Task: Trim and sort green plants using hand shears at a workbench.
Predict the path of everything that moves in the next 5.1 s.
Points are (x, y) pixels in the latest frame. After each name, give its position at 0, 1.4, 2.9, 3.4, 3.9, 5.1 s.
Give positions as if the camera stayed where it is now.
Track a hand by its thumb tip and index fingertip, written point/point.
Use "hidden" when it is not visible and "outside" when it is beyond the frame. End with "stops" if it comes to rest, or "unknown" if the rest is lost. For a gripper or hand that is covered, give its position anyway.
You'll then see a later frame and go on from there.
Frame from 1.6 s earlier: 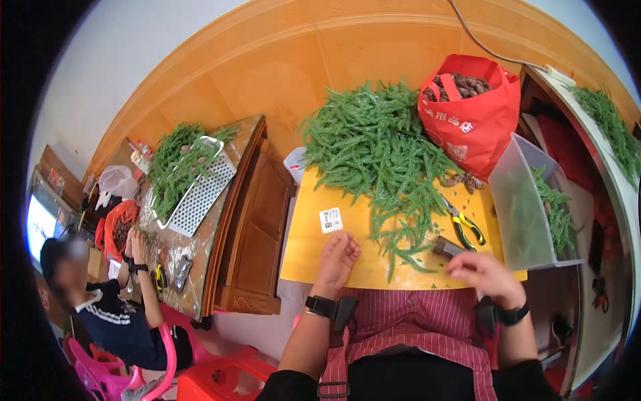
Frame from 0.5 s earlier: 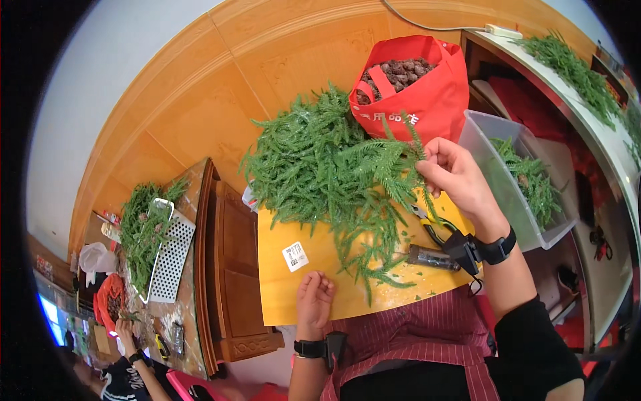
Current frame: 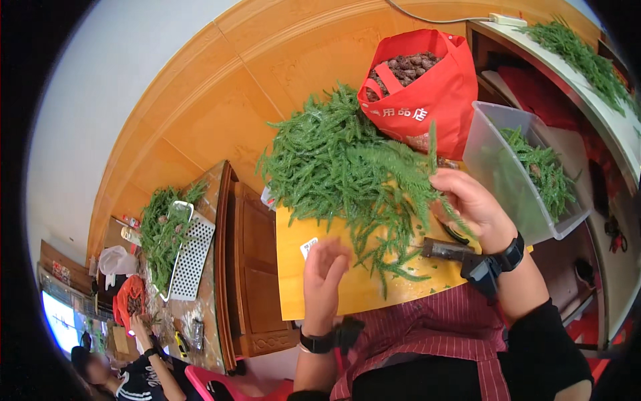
small brown pine cone: hidden hidden (439, 166) (442, 166) (398, 223) (379, 211)
green fir sprig: (417, 176) (425, 203) (394, 217) hidden hidden hidden
left hand: (342, 258)/(336, 238) (423, 193)/(419, 181) (321, 247)/(321, 234) (319, 226)/(333, 229) (395, 232)/(402, 215) (377, 227)/(377, 204)
right hand: (436, 167)/(441, 177) (454, 196)/(454, 186) (449, 262)/(443, 250) (451, 179)/(451, 170) (399, 241)/(399, 224) (434, 182)/(433, 182)

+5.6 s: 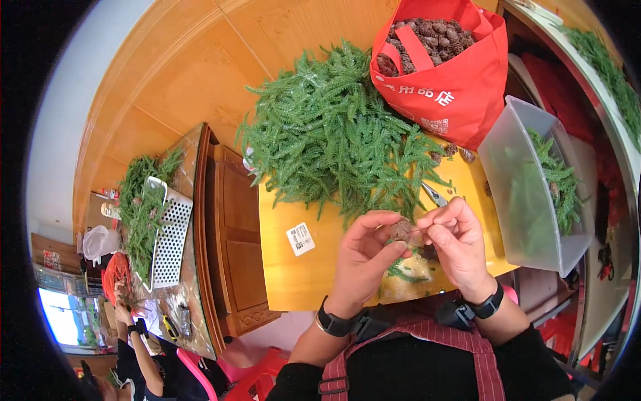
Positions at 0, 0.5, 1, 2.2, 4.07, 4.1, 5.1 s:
small brown pine cone: (401, 233) (411, 239) (406, 240) (416, 261) (411, 250) (410, 249) (420, 256)
left hand: (401, 249)/(395, 217) (398, 250)/(404, 223) (381, 240)/(399, 223) (393, 260)/(412, 250) (411, 255)/(421, 241) (411, 253)/(420, 240) (416, 260)/(420, 245)
right hand: (433, 227)/(439, 220) (434, 230)/(441, 225) (426, 233)/(415, 230) (421, 259)/(427, 248) (422, 254)/(423, 245) (422, 253)/(424, 245) (425, 255)/(431, 246)

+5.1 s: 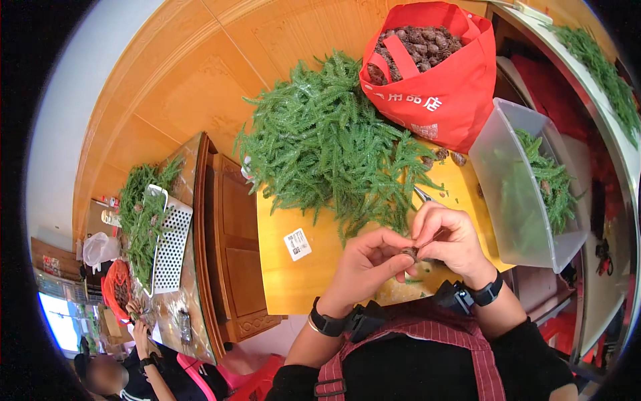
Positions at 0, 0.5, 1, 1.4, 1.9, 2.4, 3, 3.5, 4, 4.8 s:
yellow and black pliers: (423, 195) (423, 195) (423, 195) (438, 211) (458, 216) (450, 253) (448, 251) (448, 244) (447, 244) (443, 243)
small brown pine cone: (409, 254) (406, 248) (410, 246) (380, 234) (394, 238) (396, 241) (388, 243) (382, 235) (382, 232) (389, 228)
left hand: (408, 259)/(411, 245) (407, 253)/(407, 238) (405, 247)/(405, 240) (370, 231)/(370, 222) (389, 240)/(388, 228) (392, 244)/(390, 227) (389, 246)/(388, 229) (391, 236)/(386, 221) (393, 229)/(387, 217) (390, 227)/(385, 212)
right hand: (416, 254)/(421, 246) (417, 242)/(422, 238) (426, 244)/(426, 238) (449, 246)/(454, 230) (470, 231)/(475, 231) (462, 284)/(466, 271) (455, 280)/(467, 263) (452, 270)/(472, 259) (448, 269)/(466, 262) (443, 268)/(455, 261)

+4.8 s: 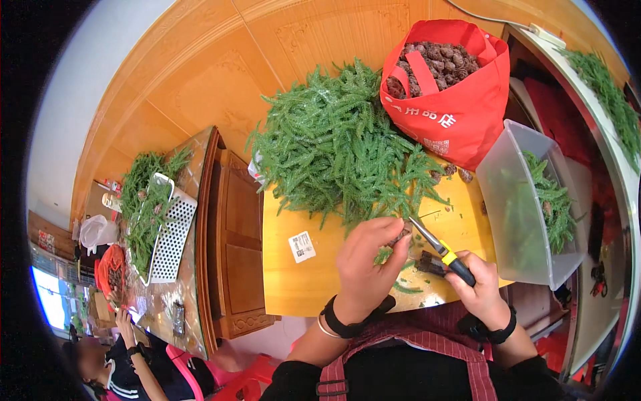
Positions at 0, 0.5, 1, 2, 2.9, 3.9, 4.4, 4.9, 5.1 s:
yellow and black pliers: (447, 256) (460, 232) (448, 226) (454, 230) stops
small brown pine cone: (399, 238) (373, 229) (343, 200) (431, 268) (417, 285) (420, 272) (420, 267) (416, 258) (417, 257)
green fir sprig: (403, 280) (403, 280) (403, 280) (403, 280) (400, 252) (409, 250) (407, 248) (413, 242) (413, 242)
left hand: (399, 237)/(397, 222) (372, 231)/(367, 219) (329, 199)/(331, 182) (338, 250)/(347, 244) (392, 271)/(393, 247) (397, 267)/(392, 251) (401, 264)/(397, 231) (404, 260)/(407, 240) (401, 255)/(403, 240)
right hand: (445, 280)/(457, 274) (467, 258)/(479, 258) (465, 254)/(471, 249) (431, 274)/(427, 264) (424, 291)/(411, 255) (426, 279)/(421, 261) (424, 272)/(428, 258) (420, 270)/(427, 256) (419, 269)/(427, 254)

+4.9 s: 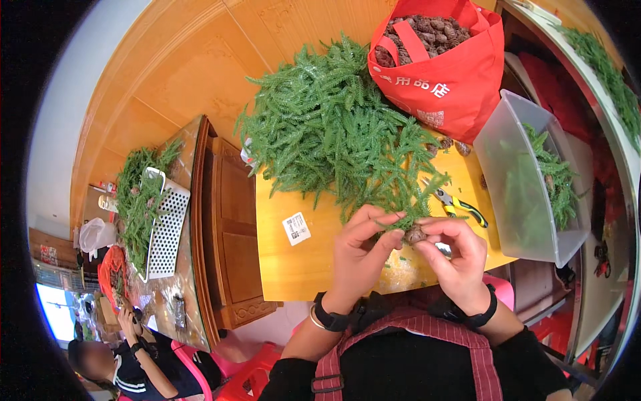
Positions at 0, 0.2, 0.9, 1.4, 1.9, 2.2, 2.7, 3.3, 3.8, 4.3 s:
small brown pine cone: (415, 234) (415, 232) (406, 230) (399, 224) (400, 225) (410, 230) (407, 238) hidden hidden hidden
green fir sprig: (409, 214) (408, 213) (403, 210) (397, 207) (397, 210) (402, 226) (392, 240) (418, 244) (421, 258) (404, 256)
left hand: (402, 236)/(403, 214) (399, 230)/(399, 215) (390, 229)/(390, 225) (379, 221)/(376, 209) (383, 227)/(380, 217) (402, 242)/(391, 226) (405, 247)/(391, 237) (412, 268)/(412, 253) (421, 272)/(417, 257) (413, 263)/(405, 248)
right hand: (419, 246)/(426, 231) (419, 245)/(426, 229) (406, 239)/(418, 223) (404, 238)/(414, 219) (411, 234)/(417, 220) (418, 240)/(423, 229) (460, 221)/(466, 202) (418, 270)/(413, 222) (425, 254)/(426, 240) (420, 250)/(426, 242)

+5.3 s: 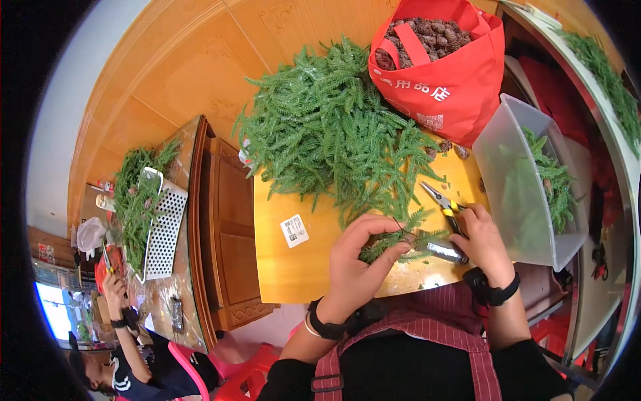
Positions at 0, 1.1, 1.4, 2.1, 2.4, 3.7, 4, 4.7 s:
yellow and black pliers: (447, 207) (451, 252) (450, 257) (439, 234) (444, 246) (443, 235) (441, 247) (446, 238)
small brown pine cone: (408, 241) (377, 288) (369, 296) (376, 276) (379, 267) hidden (375, 269) (378, 255)
green fir sprig: (395, 242) (369, 281) (360, 294) (363, 231) (366, 256) (373, 239) (367, 262) (371, 247)
left hand: (403, 246)/(396, 226) (382, 283)/(390, 260) (375, 292)/(391, 275) (379, 230)/(373, 212) (379, 263)/(381, 244) (385, 242)/(383, 222) (379, 262)/(384, 238) (380, 250)/(386, 228)
right hand: (458, 237)/(465, 217) (454, 273)/(472, 265) (457, 265)/(467, 262) (444, 259)/(461, 256) (450, 266)/(464, 259) (449, 255)/(465, 254) (445, 267)/(460, 260) (447, 259)/(463, 256)

